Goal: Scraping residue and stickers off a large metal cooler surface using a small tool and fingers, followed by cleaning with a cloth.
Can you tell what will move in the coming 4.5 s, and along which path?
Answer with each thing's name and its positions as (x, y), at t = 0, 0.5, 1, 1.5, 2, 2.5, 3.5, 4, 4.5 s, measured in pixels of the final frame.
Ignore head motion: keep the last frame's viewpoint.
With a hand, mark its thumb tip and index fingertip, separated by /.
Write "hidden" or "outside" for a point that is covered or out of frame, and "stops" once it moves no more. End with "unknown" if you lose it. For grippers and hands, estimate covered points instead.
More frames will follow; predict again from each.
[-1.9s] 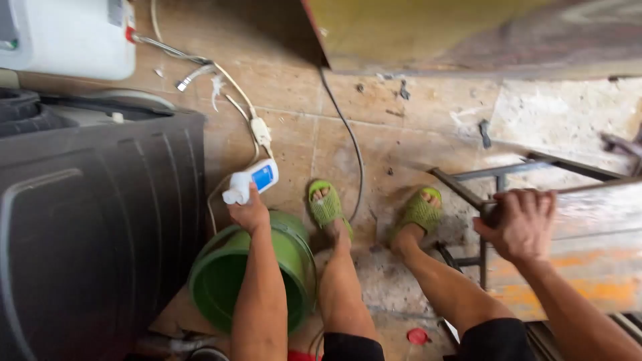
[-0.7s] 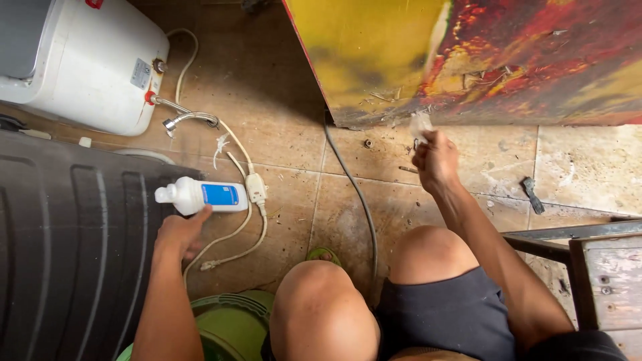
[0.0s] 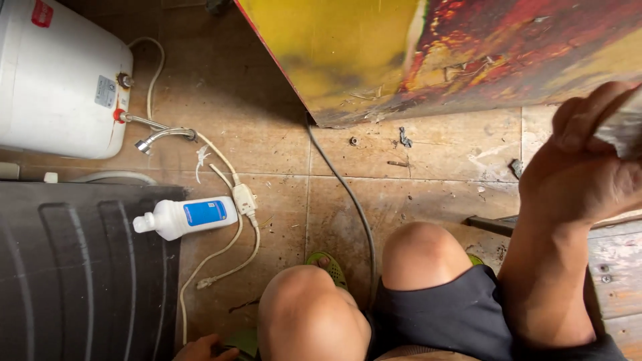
thin clear tape scraps: (379, 113) (379, 113) (377, 114) (409, 131) (385, 142) (391, 139) (397, 142) (393, 134) (389, 138)
left hand: (240, 348)/(226, 353) (354, 162)/(344, 160) (382, 119)/(376, 122) (409, 151)/(409, 156) (362, 110)/(353, 105) (374, 119)/(345, 107) (350, 110)/(348, 113) (362, 119)/(359, 124) (354, 105)/(350, 110)
right hand: (628, 117)/(602, 145) (434, 118)/(448, 124) (425, 138)/(428, 149) (419, 128)/(403, 140) (382, 155)/(395, 156) (403, 143)/(406, 152) (408, 149)/(411, 158) (404, 130)/(400, 141) (392, 139)/(390, 150)

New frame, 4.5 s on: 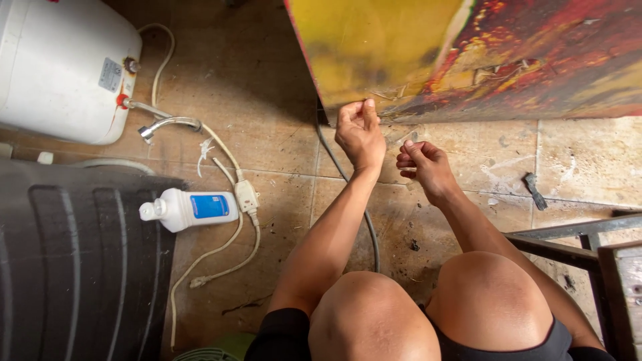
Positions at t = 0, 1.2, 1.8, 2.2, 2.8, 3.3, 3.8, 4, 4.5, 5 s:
left hand: (371, 101)/(366, 106) (418, 180)/(410, 181) (410, 183)/(405, 180) (403, 187)/(398, 183) (402, 186)/(396, 183) (399, 182)/(393, 179) (396, 181)/(390, 179) (398, 181)/(390, 179) (391, 176)/(386, 174) (441, 154)/(432, 153)
right hand: (406, 141)/(402, 151) (524, 70)/(552, 64) (518, 79)/(541, 76) (525, 71)/(529, 76) (538, 77)/(542, 77) (540, 80)/(530, 86) (543, 81)/(535, 87) (540, 83)/(531, 92) (538, 70)/(536, 85) (527, 89)/(535, 102)

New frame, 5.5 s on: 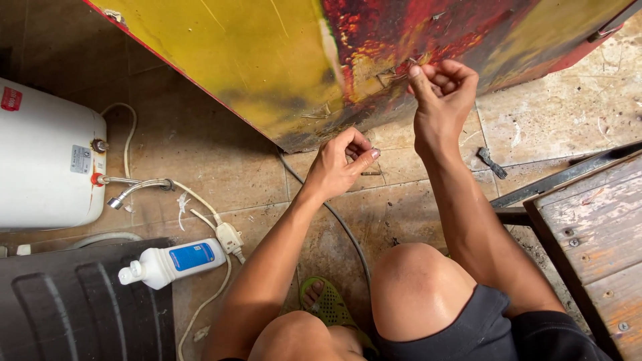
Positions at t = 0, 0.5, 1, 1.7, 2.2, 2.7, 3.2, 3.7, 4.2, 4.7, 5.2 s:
left hand: (377, 153)/(368, 153) (376, 158)/(369, 156) (382, 145)/(375, 145) (383, 102)/(408, 63) (389, 98)/(412, 57) (388, 107)/(406, 60) (388, 115)/(388, 61) (378, 119)/(372, 71) (383, 107)/(387, 110) (370, 92)/(373, 118) (363, 133)/(370, 148)
right hand: (414, 69)/(443, 64) (423, 62)/(440, 57) (428, 64)/(422, 63) (427, 73)/(428, 80) (421, 70)/(425, 74) (420, 72)/(439, 63) (410, 74)/(415, 77) (420, 70)/(424, 73) (412, 87)/(410, 95) (390, 122)/(392, 125) (404, 93)/(371, 116)

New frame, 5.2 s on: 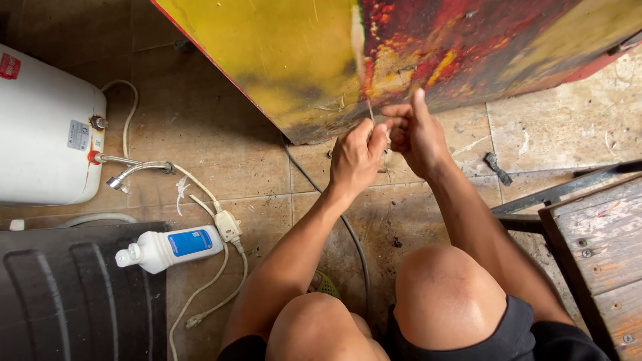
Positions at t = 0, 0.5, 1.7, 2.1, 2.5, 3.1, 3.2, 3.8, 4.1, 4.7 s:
thin clear tape scraps: (373, 115) (351, 144) (349, 146) (349, 147) (346, 148) (380, 90) (371, 95) (345, 106) (342, 121) (353, 129)
left hand: (378, 128)/(382, 143) (351, 152)/(347, 154) (334, 154)/(336, 149) (333, 154)/(335, 148) (331, 154)/(332, 148) (388, 93)/(389, 104) (375, 106)/(378, 118) (355, 144)/(357, 159) (335, 103)/(339, 113) (330, 103)/(324, 115)
right hand: (422, 91)/(385, 112) (415, 83)/(426, 80) (400, 71)/(410, 76) (408, 68)/(416, 65) (400, 85)/(399, 88) (396, 114)/(395, 117) (386, 125)/(388, 127) (346, 105)/(346, 118) (348, 123)/(350, 136) (357, 126)/(352, 130)

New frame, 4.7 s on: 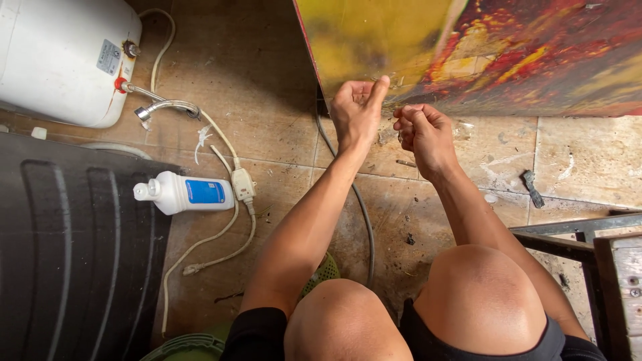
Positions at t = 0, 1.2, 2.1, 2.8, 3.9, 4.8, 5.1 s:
thin clear tape scraps: (400, 111) hidden (403, 133) (398, 110) hidden hidden (409, 130)
left hand: (386, 77)/(374, 89) (397, 87)/(378, 86) (379, 87)/(372, 88) (382, 91)/(378, 97) (395, 84)/(385, 86) (396, 87)/(392, 89) (392, 92)/(377, 95)
right hand: (405, 109)/(398, 112) (407, 133)/(406, 141) (404, 136)/(403, 144) (402, 106)/(392, 124) (403, 120)/(400, 138) (403, 137)/(398, 147) (401, 131)/(402, 145)

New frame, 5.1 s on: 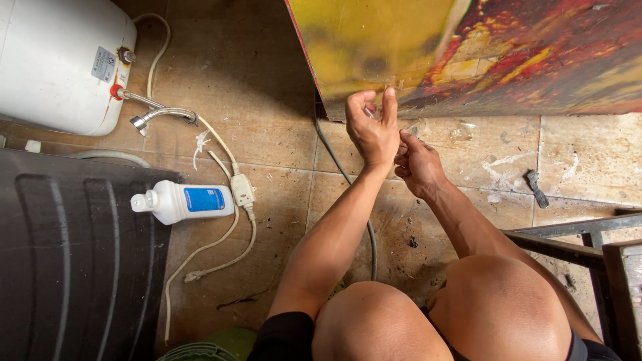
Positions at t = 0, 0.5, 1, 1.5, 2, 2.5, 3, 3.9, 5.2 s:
thin clear tape scraps: (409, 131) (414, 134) (416, 113) (418, 87) (443, 101) (415, 121) (383, 109) (399, 121) (410, 128)
left hand: (390, 93)/(375, 97) (391, 89)/(387, 94) (404, 101)/(400, 108) (403, 102)/(402, 96) (435, 110)/(433, 114) (401, 130)/(394, 127) (390, 104)/(375, 85) (406, 117)/(377, 89) (414, 127)/(389, 91)
right hand: (400, 133)/(403, 147) (401, 139)/(407, 149) (401, 77)/(404, 96) (420, 92)/(425, 106) (433, 124)/(430, 139) (458, 113)/(434, 126) (404, 101)/(395, 107) (423, 124)/(415, 133) (404, 142)/(400, 148)

